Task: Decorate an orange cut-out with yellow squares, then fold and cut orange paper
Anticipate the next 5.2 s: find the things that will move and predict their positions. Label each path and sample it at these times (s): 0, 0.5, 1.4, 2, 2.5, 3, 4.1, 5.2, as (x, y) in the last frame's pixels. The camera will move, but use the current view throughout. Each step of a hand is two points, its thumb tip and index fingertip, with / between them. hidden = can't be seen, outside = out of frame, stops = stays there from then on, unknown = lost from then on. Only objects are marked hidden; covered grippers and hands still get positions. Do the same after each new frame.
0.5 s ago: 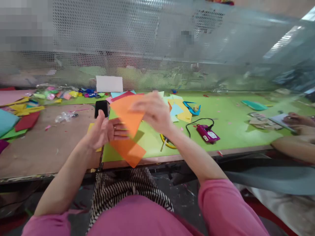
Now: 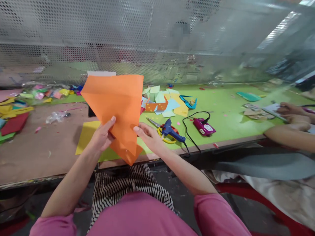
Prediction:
large orange paper sheet: (118, 108) (116, 110) (98, 103) (92, 97) (111, 113) (94, 94) (93, 92) (119, 133)
left hand: (117, 115)/(117, 114) (109, 115)/(105, 110) (114, 122)/(110, 119) (118, 123)/(115, 122) (66, 101)/(80, 105) unknown
right hand: (133, 127)/(132, 131) (134, 116)/(134, 120) (126, 126)/(128, 124) (126, 139)/(126, 137) (135, 142)/(137, 141) (141, 124)/(145, 123) (130, 113)/(129, 95) (136, 143)/(139, 134)

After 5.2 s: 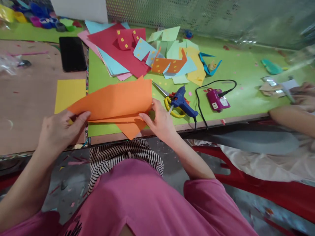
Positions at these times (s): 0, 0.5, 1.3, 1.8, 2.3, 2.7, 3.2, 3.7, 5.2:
large orange paper sheet: (116, 102) (119, 107) (124, 116) (121, 101) (123, 100) (122, 99) (128, 107) (123, 103) (126, 100)
blue hot glue gun: (182, 102) (180, 102) (193, 93) stops
right hand: (139, 115)/(143, 105) (177, 108)/(180, 99) (155, 117)/(146, 111) (145, 106)/(155, 110) (145, 103)/(154, 108) (145, 107)/(151, 111) (147, 112)/(148, 112) (147, 110)/(153, 115) (148, 105)/(152, 110)

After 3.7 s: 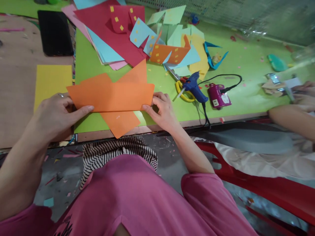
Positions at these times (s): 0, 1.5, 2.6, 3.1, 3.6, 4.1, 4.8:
large orange paper sheet: (116, 95) (119, 91) (124, 93) (125, 92) (122, 92) (122, 93) (119, 93)
right hand: (143, 104)/(150, 110) (144, 98)/(149, 104) (143, 102)/(146, 105) (143, 103)/(146, 105) (142, 106)/(140, 96) (137, 121)/(137, 110) (140, 117)/(142, 109)

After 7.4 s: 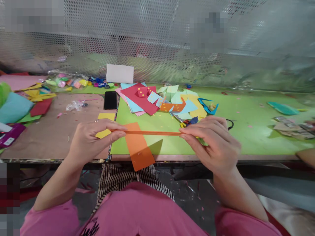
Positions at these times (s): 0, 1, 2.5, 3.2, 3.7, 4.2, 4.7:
large orange paper sheet: (152, 133) (149, 133) (145, 140) (168, 106) (134, 115) (135, 134) (161, 95)
left hand: (124, 129)/(125, 131) (123, 111)/(122, 117) (137, 126)/(133, 130) (127, 113)/(127, 112) (120, 95)/(124, 94) (135, 117)/(137, 109) (139, 96)/(139, 95)
right hand: (180, 132)/(176, 132) (163, 120)/(165, 124) (153, 123)/(157, 128) (182, 107)/(181, 112) (161, 142)/(151, 135) (168, 110)/(145, 122) (166, 104)/(163, 101)

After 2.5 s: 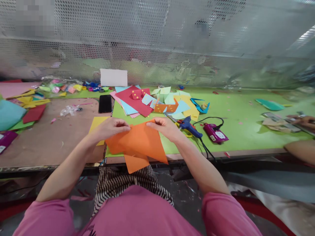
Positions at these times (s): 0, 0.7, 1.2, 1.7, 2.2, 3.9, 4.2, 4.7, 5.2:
large orange paper sheet: (139, 141) (158, 107) (126, 117) (128, 136) (148, 96) (102, 129) (105, 134) (110, 134) (109, 136)
blue hot glue gun: (189, 127) (189, 127) (189, 127) (189, 127) (189, 127) (187, 125) (196, 123) (198, 130) (198, 130)
scissors with yellow and red handles: (180, 126) (180, 126) (180, 126) (180, 126) (180, 126) (180, 126) (180, 126) (180, 126) (179, 144)
left hand: (130, 128)/(127, 131) (120, 115)/(121, 115) (111, 97)/(116, 97) (127, 118)/(129, 111) (127, 98)/(127, 97) (135, 123)/(139, 125) (130, 123)/(133, 126) (128, 118)/(131, 117) (129, 119)/(134, 117)
right hand: (146, 123)/(150, 129) (170, 107)/(170, 111) (150, 140)/(141, 134) (158, 110)/(138, 123) (154, 105)/(152, 102) (191, 131)/(188, 125) (200, 126)/(194, 122) (181, 129)/(181, 127) unknown

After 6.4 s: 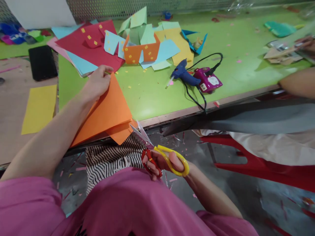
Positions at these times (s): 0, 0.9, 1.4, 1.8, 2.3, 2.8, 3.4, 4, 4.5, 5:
large orange paper sheet: (107, 115) (108, 109) (104, 108) (104, 106) (105, 108) (102, 107) (101, 108) (101, 110) (102, 116) (105, 121)
scissors with yellow and red handles: (158, 154) (152, 147) (146, 145) (146, 143) (146, 145) (146, 143) (148, 142) (145, 141) (143, 140) (146, 139)
left hand: (110, 74)/(110, 70) (126, 112)/(120, 97) (123, 116)/(116, 97) (117, 121)/(111, 100) (117, 114)/(108, 103) (121, 117)/(113, 96) (122, 118)/(114, 97) (123, 124)/(115, 101) (116, 124)/(107, 101) (96, 125)/(92, 104)
right hand: (174, 153)/(146, 165) (160, 135)/(137, 158) (155, 136)/(131, 154) (156, 139)/(132, 152) (155, 139)/(132, 154) (156, 137)/(132, 153) (156, 133)/(136, 153) (154, 132)/(133, 153) (154, 133)/(132, 153) (156, 133)/(135, 151)

